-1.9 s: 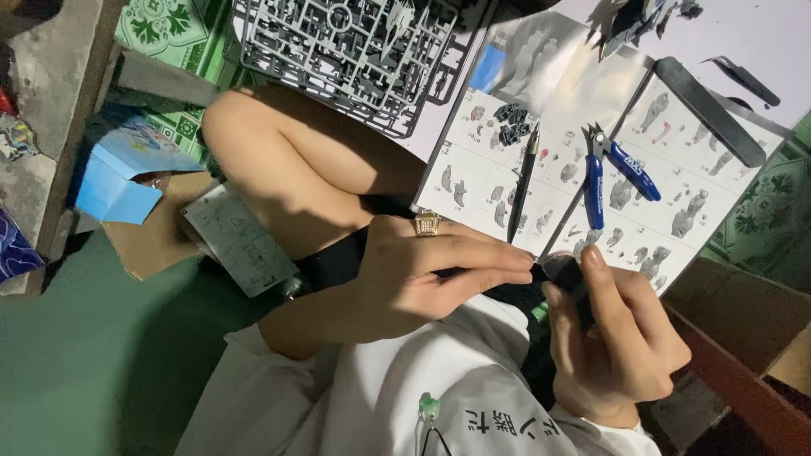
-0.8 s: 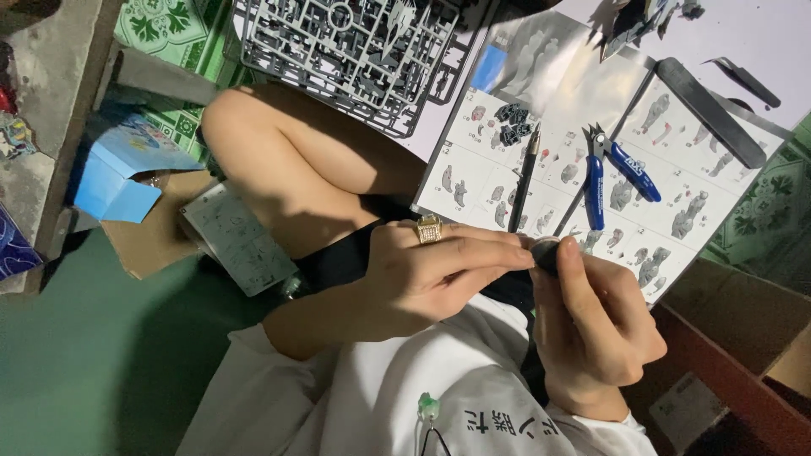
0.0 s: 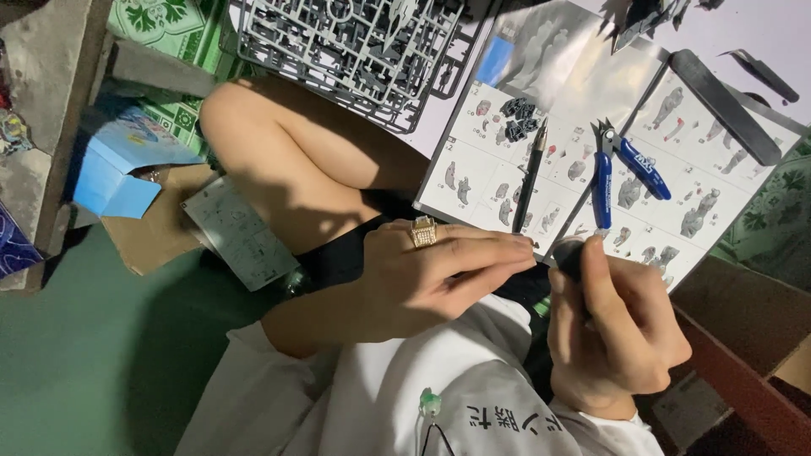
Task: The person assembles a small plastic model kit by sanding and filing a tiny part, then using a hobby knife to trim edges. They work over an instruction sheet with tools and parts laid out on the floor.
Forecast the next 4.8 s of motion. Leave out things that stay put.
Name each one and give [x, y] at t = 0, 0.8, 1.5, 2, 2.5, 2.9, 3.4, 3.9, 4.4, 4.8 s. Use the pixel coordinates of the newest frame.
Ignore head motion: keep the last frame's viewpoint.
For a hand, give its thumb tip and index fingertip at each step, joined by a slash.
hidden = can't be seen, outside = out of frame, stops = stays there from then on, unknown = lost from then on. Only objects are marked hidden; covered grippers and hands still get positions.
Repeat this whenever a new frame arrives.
black sanding stick: [569, 260] [541, 248] hidden hidden [672, 307] [635, 313] [642, 329] [648, 340] [640, 330] [610, 278]
tiny white plastic part: hidden hidden hidden hidden hidden [558, 274] [564, 285] [564, 296] [566, 286] [548, 251]
left hand: [514, 266]/[520, 248] [506, 259]/[519, 246] [464, 186]/[465, 181] [515, 172]/[524, 171] [535, 217]/[535, 207] [556, 287]/[555, 264] [553, 294]/[564, 278] [560, 294]/[563, 281] [565, 290]/[568, 272] [535, 264]/[547, 250]
right hand: [567, 258]/[594, 246] [542, 245]/[562, 236] unknown

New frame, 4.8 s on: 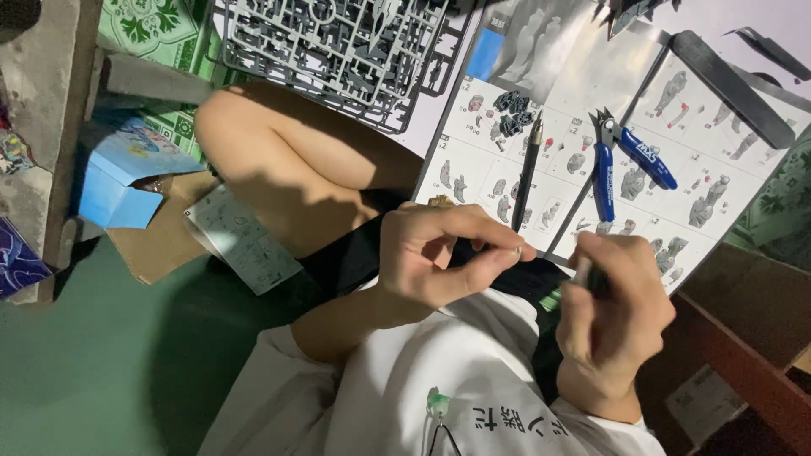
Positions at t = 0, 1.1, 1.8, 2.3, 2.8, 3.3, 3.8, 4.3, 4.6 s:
black sanding stick: [592, 275] [539, 265] [536, 262] [537, 263] [537, 261] [554, 254] [537, 251] [536, 242] [553, 247]
left hand: [508, 263]/[516, 250] [507, 272]/[509, 256] [501, 265]/[510, 258] [508, 265]/[507, 260] [508, 265]/[509, 258] [500, 261]/[503, 242] [503, 267]/[506, 248] [504, 265]/[505, 245] [501, 272]/[509, 219]
right hand: [567, 278]/[586, 239] [541, 277]/[553, 249] [535, 275]/[548, 246] [538, 277]/[553, 249] [535, 273]/[548, 247] [549, 266]/[571, 237] [538, 255]/[545, 238] [542, 249]/[554, 232] [522, 272]/[530, 251]

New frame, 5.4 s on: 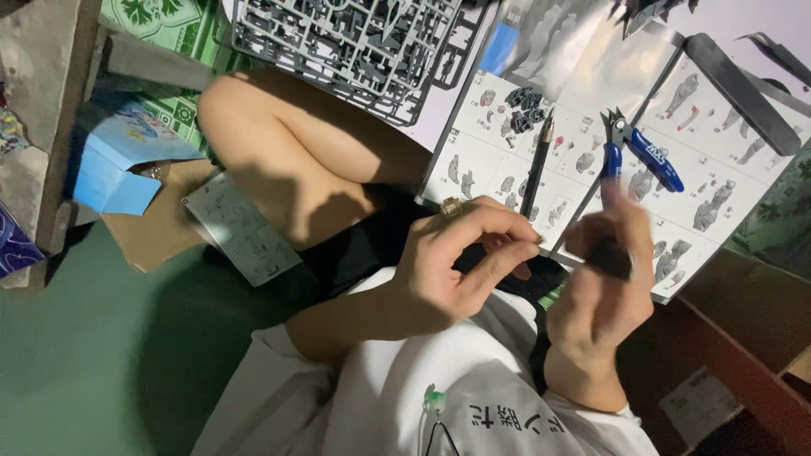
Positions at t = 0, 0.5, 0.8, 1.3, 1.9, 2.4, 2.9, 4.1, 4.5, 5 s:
black sanding stick: [608, 258] [580, 262] [559, 251] [555, 251] [562, 235] [574, 227] [563, 269] [616, 191] [621, 213] [638, 203]
tiny white plastic part: [539, 244] [537, 247] [532, 247] [532, 250] [533, 245] [530, 250] [531, 268] hidden hidden hidden
left hand: [529, 252]/[527, 238] [522, 250]/[519, 240] [519, 247]/[518, 241] [520, 253]/[519, 243] [516, 250]/[517, 241] [516, 255]/[517, 249] [520, 267]/[519, 260] [506, 301]/[508, 281] [511, 298]/[511, 288] [498, 274]/[499, 266]
right hand: [590, 263]/[610, 184] [552, 255]/[598, 217] [542, 249]/[573, 212] [538, 250]/[568, 213] [544, 235]/[575, 194] [552, 228]/[589, 185] [553, 281]/[568, 242] [581, 203]/[563, 190] [568, 212]/[566, 211] [585, 206]/[573, 206]

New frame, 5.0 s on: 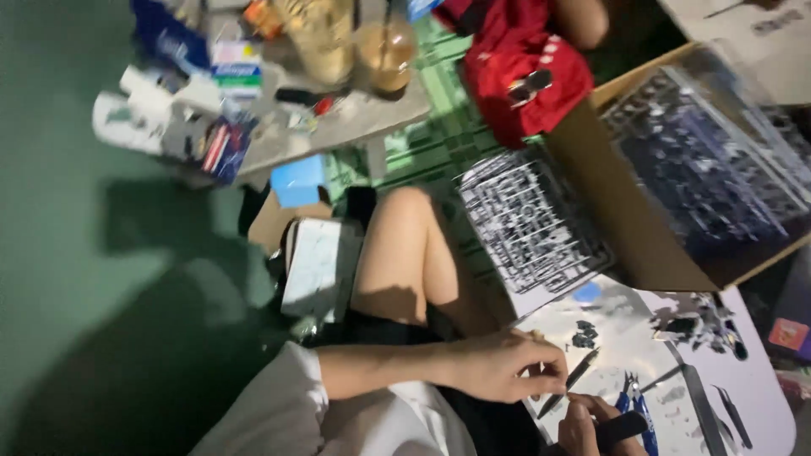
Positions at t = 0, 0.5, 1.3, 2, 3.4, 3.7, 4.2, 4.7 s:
black sanding stick: [616, 429] [595, 422] [581, 405] [584, 391] [569, 370] [576, 386] [574, 409] [640, 423]
left hand: [555, 388]/[555, 386] [575, 391]/[578, 382] [559, 377]/[558, 374] [540, 362]/[550, 357] [338, 229]/[329, 230] [500, 339]/[511, 317] [549, 371]/[554, 370] [591, 367]/[603, 363]
right hand: [581, 409]/[568, 406] [583, 398]/[571, 393] [564, 384]/[557, 381] [574, 374]/[588, 371] [551, 353]/[550, 350] [562, 364]/[554, 359] [560, 385]/[553, 382] [628, 416]/[630, 383]

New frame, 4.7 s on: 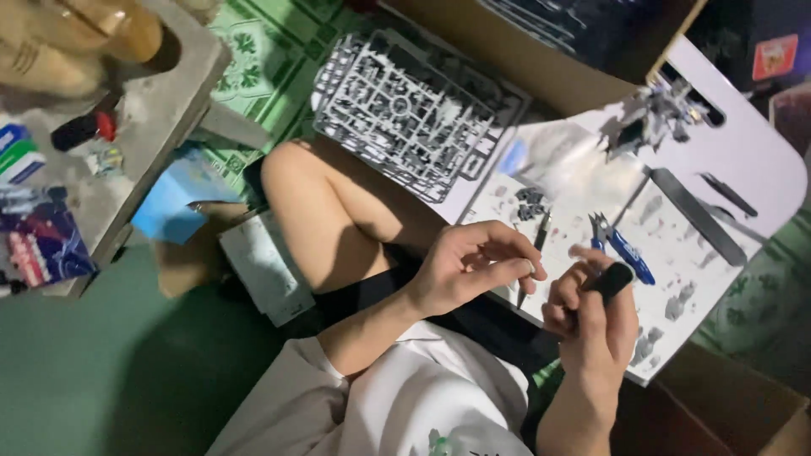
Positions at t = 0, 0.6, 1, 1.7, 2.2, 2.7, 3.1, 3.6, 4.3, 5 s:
black sanding stick: [603, 288] [582, 296] [597, 316] [603, 326] [585, 305] [563, 297] [549, 306] [536, 290] [529, 281] [530, 286]
tiny white plastic part: [532, 267] [550, 273] [551, 292] [552, 308] [539, 282] [533, 278] [534, 279] [532, 270] [523, 262] [526, 267]
left hand: [522, 274]/[532, 263] [535, 284]/[543, 271] [538, 299]/[541, 286] [541, 314]/[555, 300] [528, 292]/[542, 271] [520, 286]/[524, 272] [515, 292]/[525, 279] [511, 285]/[522, 274] [512, 274]/[515, 260] [512, 283]/[517, 265]
right hand: [589, 287]/[581, 250] [564, 310]/[589, 279] [564, 319]/[582, 280] [560, 312]/[554, 308] [582, 313]/[581, 253] [559, 314]/[564, 263] [542, 312]/[568, 284] [535, 294]/[552, 272] [531, 280]/[549, 267] [533, 285]/[548, 273]

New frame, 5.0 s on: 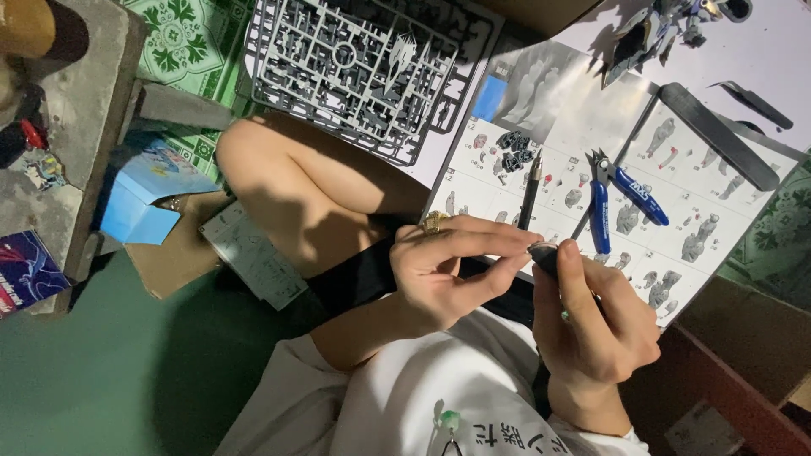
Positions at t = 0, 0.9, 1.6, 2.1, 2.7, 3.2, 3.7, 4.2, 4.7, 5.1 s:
black sanding stick: [545, 258] [550, 261] [558, 263] [550, 263] [530, 257] [570, 232] [576, 223] [600, 279] [609, 312] [591, 328]
tiny white plastic part: [531, 248] [534, 251] [524, 245] [536, 252] [513, 248] hidden hidden hidden hidden hidden
small dark gray plastic part: hidden hidden hidden hidden hidden hidden [519, 153] [553, 253] [556, 300] [548, 309]
left hand: [516, 266]/[518, 249] [519, 272]/[518, 252] [510, 259]/[513, 246] [518, 267]/[524, 255] [501, 258]/[498, 246] [480, 185]/[492, 177] [508, 167]/[513, 150] [534, 262]/[562, 244] [535, 298]/[559, 289] [532, 304]/[554, 301]
right hand: [550, 255]/[565, 244] [554, 258]/[573, 244] [561, 260]/[581, 248] [555, 263]/[573, 246] [539, 265]/[550, 239] [552, 233]/[568, 197] [561, 230]/[575, 191] [582, 283]/[614, 258] [601, 316]/[627, 290] [593, 334]/[603, 311]

